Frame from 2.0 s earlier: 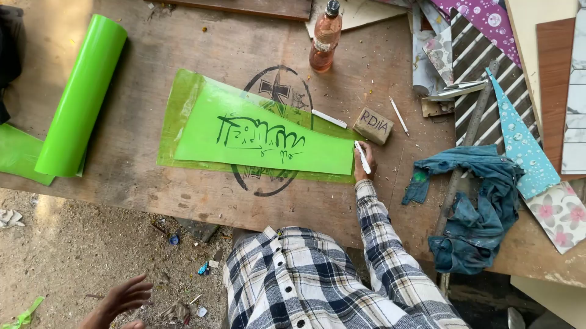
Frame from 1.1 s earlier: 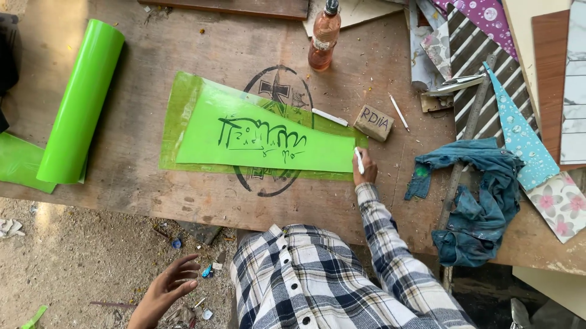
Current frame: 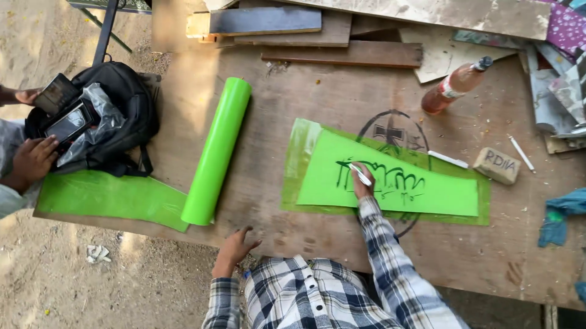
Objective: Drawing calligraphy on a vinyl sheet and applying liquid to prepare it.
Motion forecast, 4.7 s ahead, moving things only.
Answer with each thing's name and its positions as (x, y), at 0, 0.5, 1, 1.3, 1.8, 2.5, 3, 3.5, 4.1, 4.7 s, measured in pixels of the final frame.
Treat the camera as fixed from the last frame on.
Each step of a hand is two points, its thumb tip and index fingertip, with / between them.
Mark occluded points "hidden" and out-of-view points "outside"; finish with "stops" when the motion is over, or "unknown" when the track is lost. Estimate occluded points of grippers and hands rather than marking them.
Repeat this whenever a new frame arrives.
translucent green vinyl film: (298, 169) (298, 169) (298, 169) (298, 169) (298, 169) (298, 169) (298, 169) (298, 169) (291, 163) (310, 168)
white craft knife: (361, 175) (334, 140) (332, 142) (332, 142) (329, 141) (327, 141) (297, 209) (291, 211) (290, 218) (308, 226)
left hand: (260, 243)/(250, 228) (267, 255)/(270, 239) (285, 239)/(290, 212) (280, 241)/(286, 213) (279, 240)/(285, 213) (278, 235)/(284, 209) (277, 208)/(277, 201) (275, 208)/(274, 204) (274, 204)/(273, 201) (293, 208)/(288, 210)
right hand: (353, 169)/(353, 163) (326, 136)/(328, 133) (325, 135)/(329, 131) (325, 136)/(329, 130) (322, 135)/(326, 130) (319, 136)/(323, 130) (293, 201)/(296, 193) (288, 206)/(292, 200) (287, 212)/(292, 204) (304, 219)/(311, 212)

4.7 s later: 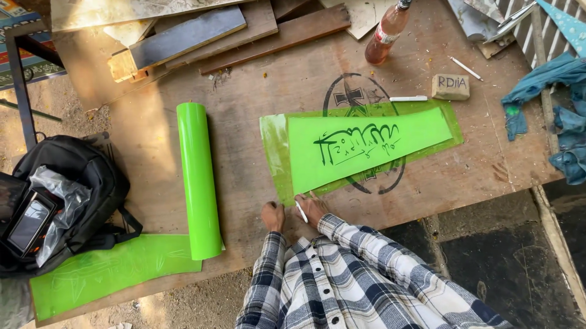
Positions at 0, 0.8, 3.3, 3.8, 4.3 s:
green tapered panel with calligraphy: (360, 143) (360, 143) (360, 143) (332, 135) (328, 131)
translucent green vinyl film: (277, 160) (266, 174) (318, 285) stops
white craft knife: (301, 212) (347, 196) (432, 131) (419, 121) (407, 137)
left hand: (281, 204)/(276, 208) (272, 205)/(265, 211) unknown
right hand: (294, 207)/(297, 198) (337, 200)/(334, 191) (431, 121)/(426, 113) (410, 130)/(413, 123) (407, 131)/(411, 123)

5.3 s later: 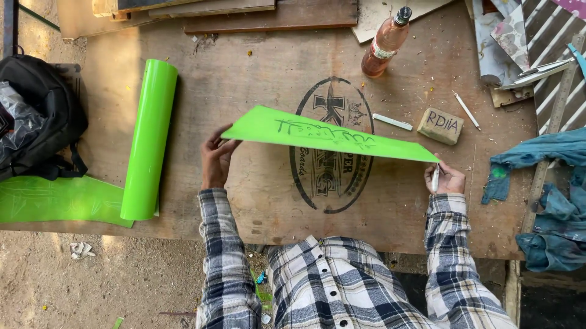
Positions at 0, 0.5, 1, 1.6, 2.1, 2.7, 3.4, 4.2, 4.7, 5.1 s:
green tapered panel with calligraphy: (325, 136) (335, 122) (337, 163) (338, 185) (332, 182) (329, 183) (320, 184) (323, 208) (320, 185) (317, 182)
white craft knife: (436, 177) (442, 172) (456, 188) (433, 206) (426, 210) (443, 226) (448, 215) (445, 200) (444, 190) (444, 190)
thin white pencil: (467, 111) (467, 111) (467, 111) (467, 111) (467, 111) (467, 111) (467, 111) (459, 97) (446, 105) (443, 102)
left hand: (232, 140)/(230, 123) (251, 79)/(251, 80) (250, 109)/(243, 117) (251, 149)/(247, 156) (248, 145)/(243, 152) (241, 142)/(237, 151) (226, 164)/(224, 164) (229, 222)/(226, 213) (234, 161)/(233, 162) (233, 152)/(228, 157)
right hand: (442, 161)/(436, 154) (439, 148)/(443, 147) (447, 163)/(449, 171) (435, 176)/(443, 182) (440, 176)/(444, 180) (464, 194)/(460, 187) (449, 195)/(453, 178) (458, 108)/(461, 100) (453, 109)/(456, 102) (456, 107)/(452, 102)

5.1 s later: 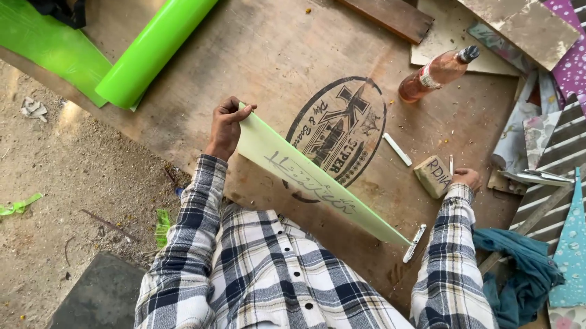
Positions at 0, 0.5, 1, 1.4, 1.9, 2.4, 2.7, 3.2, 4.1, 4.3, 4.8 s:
green tapered panel with calligraphy: (313, 181) (293, 202) (286, 215) (275, 207) (279, 201) (283, 190) (287, 188) stops
thin white pencil: (451, 167) (448, 160) (455, 160) (385, 205) (327, 232) (269, 170) (265, 149) (271, 142) (274, 143) (275, 142) (275, 155)
left hand: (249, 109)/(242, 112) (214, 155)/(215, 151) (194, 199)/(199, 187) (202, 195)/(212, 171) (211, 191)/(220, 169) (215, 182)/(225, 166) (220, 181)/(230, 162) stops
right hand: (457, 176)/(457, 171) (444, 166)/(449, 164) (456, 159)/(463, 159) (389, 202)/(392, 206) (325, 234)/(326, 225) (267, 169)/(266, 163) (259, 146)/(262, 142) (265, 141)/(269, 137) (267, 140)/(272, 136) (268, 140)/(273, 136) (268, 155)/(271, 151)

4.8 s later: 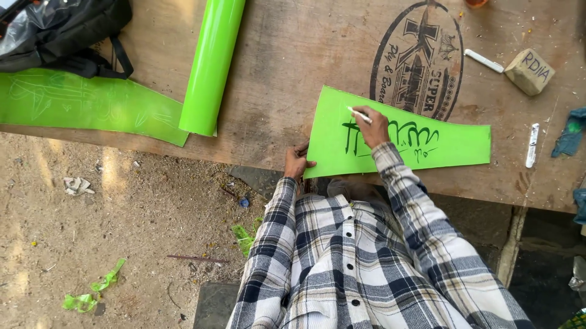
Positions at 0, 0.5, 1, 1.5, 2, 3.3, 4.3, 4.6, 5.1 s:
thin white pencil: (360, 115) (355, 103) (341, 128) (362, 137) (394, 130) (328, 129) (334, 123) (327, 124) (323, 125)
left hand: (312, 163)/(311, 144) (311, 162)/(310, 141) (312, 161)/(310, 140) (307, 158)/(307, 138) (293, 147)/(290, 133) (379, 261)/(375, 257) stops
right hand: (355, 117)/(353, 112) (349, 101)/(350, 97) (335, 130)/(335, 127) (358, 134)/(352, 136) (391, 128)/(384, 128) (326, 135)/(320, 132) (337, 133)/(333, 131) (326, 131)/(320, 128) (323, 131)/(317, 129)

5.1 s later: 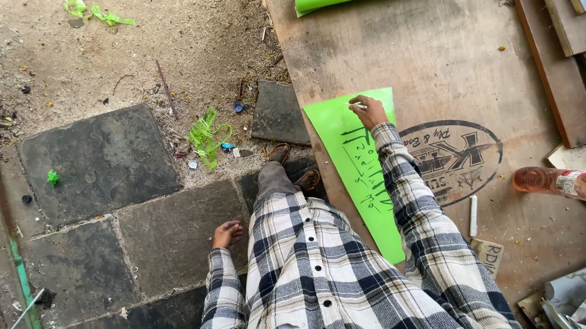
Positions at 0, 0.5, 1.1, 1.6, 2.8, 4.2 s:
thin white pencil: (357, 105) (357, 107) (359, 110) (357, 106) (411, 219) (402, 242)
left hand: (238, 223)/(240, 221) (239, 223)/(241, 221) (237, 224)/(239, 221) (237, 224)/(239, 221) (230, 201)/(233, 197) (355, 296)/(354, 288)
right hand: (350, 106)/(351, 102) (352, 107)/(352, 102) (351, 112)/(350, 110) (350, 108)/(350, 104) (400, 221)/(396, 220) (399, 244)/(395, 239)

